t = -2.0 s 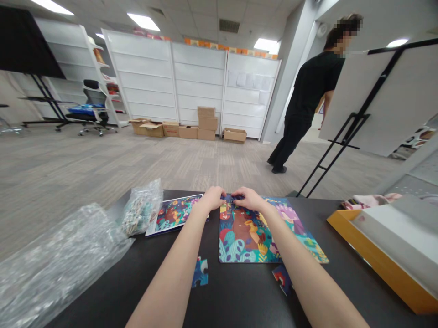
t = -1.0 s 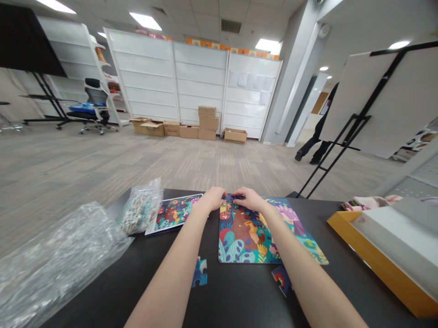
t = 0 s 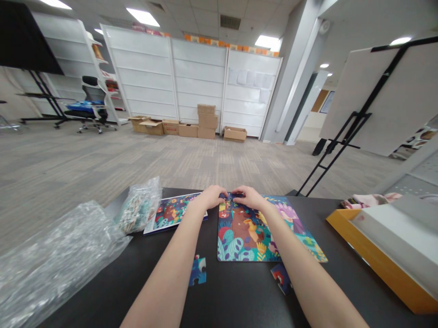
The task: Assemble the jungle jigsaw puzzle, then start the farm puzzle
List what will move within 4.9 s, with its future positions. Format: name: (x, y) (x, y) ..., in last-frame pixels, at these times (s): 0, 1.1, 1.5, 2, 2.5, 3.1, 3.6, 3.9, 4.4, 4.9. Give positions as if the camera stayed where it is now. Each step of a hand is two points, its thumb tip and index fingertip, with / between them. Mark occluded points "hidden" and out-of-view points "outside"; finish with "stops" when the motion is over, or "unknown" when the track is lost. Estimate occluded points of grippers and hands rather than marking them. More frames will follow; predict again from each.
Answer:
navy puzzle piece with red flower: (281, 277) (281, 277) (281, 277) (281, 277) (284, 277) (297, 290) (296, 291) (278, 245) (228, 209) (226, 210)
left hand: (223, 201)/(228, 197) (223, 200)/(228, 199) (223, 197)/(227, 196) (205, 220)/(206, 217) (193, 246)/(200, 239) (186, 248)/(193, 238) (191, 254)/(197, 244) (206, 262)/(211, 254) (226, 267)/(225, 247) (226, 268)/(226, 249)
right hand: (234, 200)/(231, 194) (234, 201)/(230, 200) (236, 201)/(232, 200) (243, 193)/(241, 194) (294, 309)/(282, 287) (292, 302)/(298, 302) (293, 303)/(297, 293) (274, 259)/(277, 248) (226, 208)/(228, 205) (225, 210)/(224, 209)

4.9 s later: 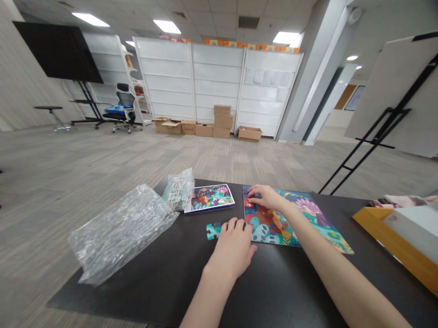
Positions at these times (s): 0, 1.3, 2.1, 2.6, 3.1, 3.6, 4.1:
blue puzzle piece: (230, 245) (230, 245) (230, 241) (232, 252) (237, 259) (249, 231) (251, 232)
left hand: (255, 246)/(254, 231) (224, 247)/(225, 231) (228, 250)/(232, 237) (230, 263)/(236, 249) (240, 254)/(239, 251) (253, 228)/(246, 223) (253, 233)/(244, 220)
right hand: (249, 200)/(248, 200) (262, 195)/(258, 195) (255, 232)/(251, 235) (249, 242)/(247, 243) (252, 240)/(248, 242) (257, 225)/(253, 226) (253, 229)/(253, 230)

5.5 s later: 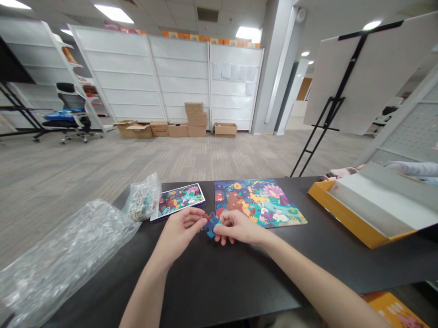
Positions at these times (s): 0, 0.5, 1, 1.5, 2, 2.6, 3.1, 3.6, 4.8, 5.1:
blue puzzle piece: (213, 226) (222, 223) (258, 191) (257, 193) (255, 196) stops
teal puzzle piece: (198, 220) (198, 220) (198, 220) (198, 220) (198, 220) (198, 220) (198, 220) (198, 220) (201, 223) (205, 225)
left hand: (209, 220)/(205, 216) (217, 220)/(214, 216) (229, 239)/(233, 232) (228, 239)/(231, 231) (228, 239)/(231, 232) (227, 240)/(230, 232) (227, 240)/(229, 232) (227, 240)/(228, 232) (199, 229)/(199, 216) (206, 227)/(209, 218)
right hand: (211, 232)/(219, 230) (226, 216)/(228, 214) (257, 191)/(259, 192) (257, 192)/(257, 193) (256, 196)/(254, 196) (255, 199)/(252, 195) (256, 198)/(254, 195) (256, 199)/(251, 196) (259, 190)/(257, 192) (236, 209)/(233, 207)

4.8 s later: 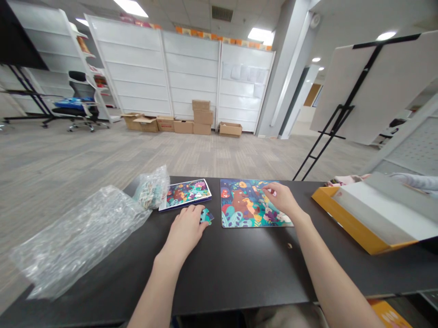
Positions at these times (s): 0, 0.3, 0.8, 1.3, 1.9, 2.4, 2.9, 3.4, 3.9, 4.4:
teal puzzle piece: (206, 217) (211, 219) (224, 215) (229, 212) (263, 192) (268, 195) (268, 195) (271, 194) (271, 198) (269, 200)
left hand: (205, 222)/(205, 210) (212, 220)/(215, 213) (223, 217)/(220, 211) (225, 223)/(225, 207) (226, 226)/(230, 206) (224, 232)/(229, 214) (225, 232)/(227, 216) stops
right hand: (264, 190)/(262, 192) (242, 206)/(239, 204) (226, 212)/(231, 217) (229, 209)/(230, 206) (257, 190)/(258, 190) (268, 192)/(268, 192) (270, 193)/(270, 192) (271, 193)/(270, 191) (270, 196)/(268, 194) (270, 200)/(266, 198)

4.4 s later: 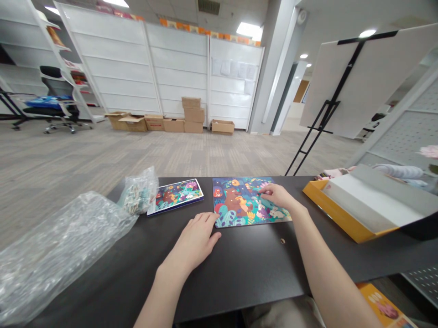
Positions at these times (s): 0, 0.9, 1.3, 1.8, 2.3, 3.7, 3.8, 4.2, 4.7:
large empty clear plastic bag: (62, 250) (62, 250) (62, 250) (62, 250) (31, 253) (374, 200) (385, 199) (355, 205) (355, 205)
clear bag of puzzle pieces: (138, 193) (138, 193) (138, 193) (138, 193) (138, 193) (138, 193) (138, 193) (133, 189) (95, 213)
left hand: (217, 233)/(220, 218) (219, 224)/(219, 218) (220, 225)/(219, 218) (159, 205)/(159, 200) (94, 249)/(92, 250) (165, 207)/(163, 196) (153, 201)/(147, 189) (151, 201)/(133, 191) (81, 223)/(87, 210)
right hand: (263, 196)/(259, 194) (280, 193)/(282, 197) (279, 193)/(282, 197) (278, 185)/(280, 185) (270, 181)/(268, 182) unknown

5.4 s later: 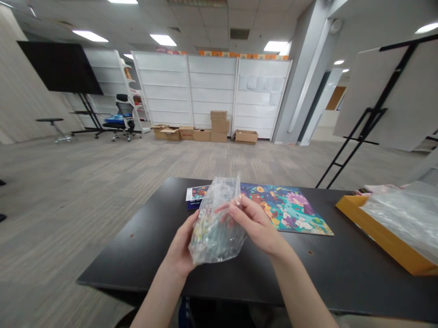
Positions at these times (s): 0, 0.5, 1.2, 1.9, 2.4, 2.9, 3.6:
clear bag of puzzle pieces: (218, 223) (193, 254) (200, 252) (216, 244) (212, 246) (203, 241) (205, 242)
left hand: (203, 210)/(221, 217) (194, 229)/(188, 219) (194, 222)/(194, 219) (193, 221)/(191, 215) (193, 221)/(189, 213) (186, 218)/(183, 213) (186, 217)/(181, 214)
right hand: (229, 208)/(226, 215) (225, 244)/(214, 244) (204, 231)/(209, 232) unknown

